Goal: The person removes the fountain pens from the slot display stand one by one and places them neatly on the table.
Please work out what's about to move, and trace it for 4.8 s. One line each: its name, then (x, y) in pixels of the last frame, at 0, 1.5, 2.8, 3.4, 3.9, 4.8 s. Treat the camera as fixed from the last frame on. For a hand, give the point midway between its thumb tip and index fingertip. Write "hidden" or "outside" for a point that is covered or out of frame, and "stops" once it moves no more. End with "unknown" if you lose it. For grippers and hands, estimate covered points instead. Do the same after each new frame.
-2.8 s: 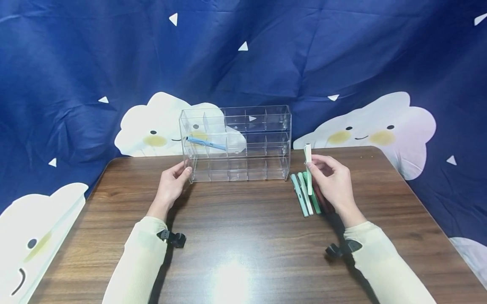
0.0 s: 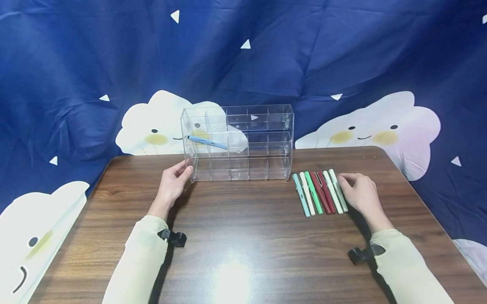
right hand: (345, 175) (292, 151) (244, 147) (226, 142) (216, 142) (209, 139)

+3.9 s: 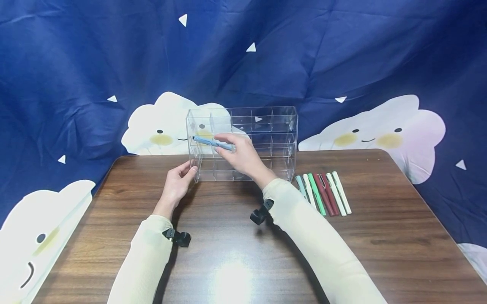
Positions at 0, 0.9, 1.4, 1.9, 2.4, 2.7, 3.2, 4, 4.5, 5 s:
blue fountain pen: (213, 143) (212, 143) (213, 143) (217, 137) (223, 132) (228, 131) (243, 132) (270, 142) (288, 148) (303, 156)
right hand: (221, 143) (213, 140) (215, 139) (219, 134) (226, 126) (231, 126) (246, 127) (273, 136) (293, 142) (308, 149)

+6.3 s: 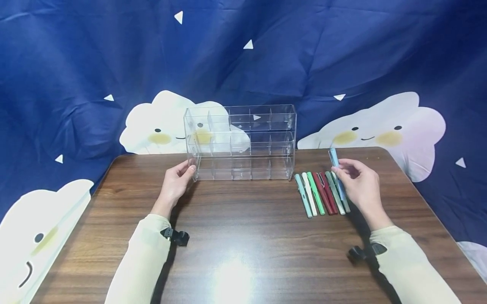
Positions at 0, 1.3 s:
blue fountain pen: (338, 174) (347, 190)
right hand: (341, 165) (352, 181)

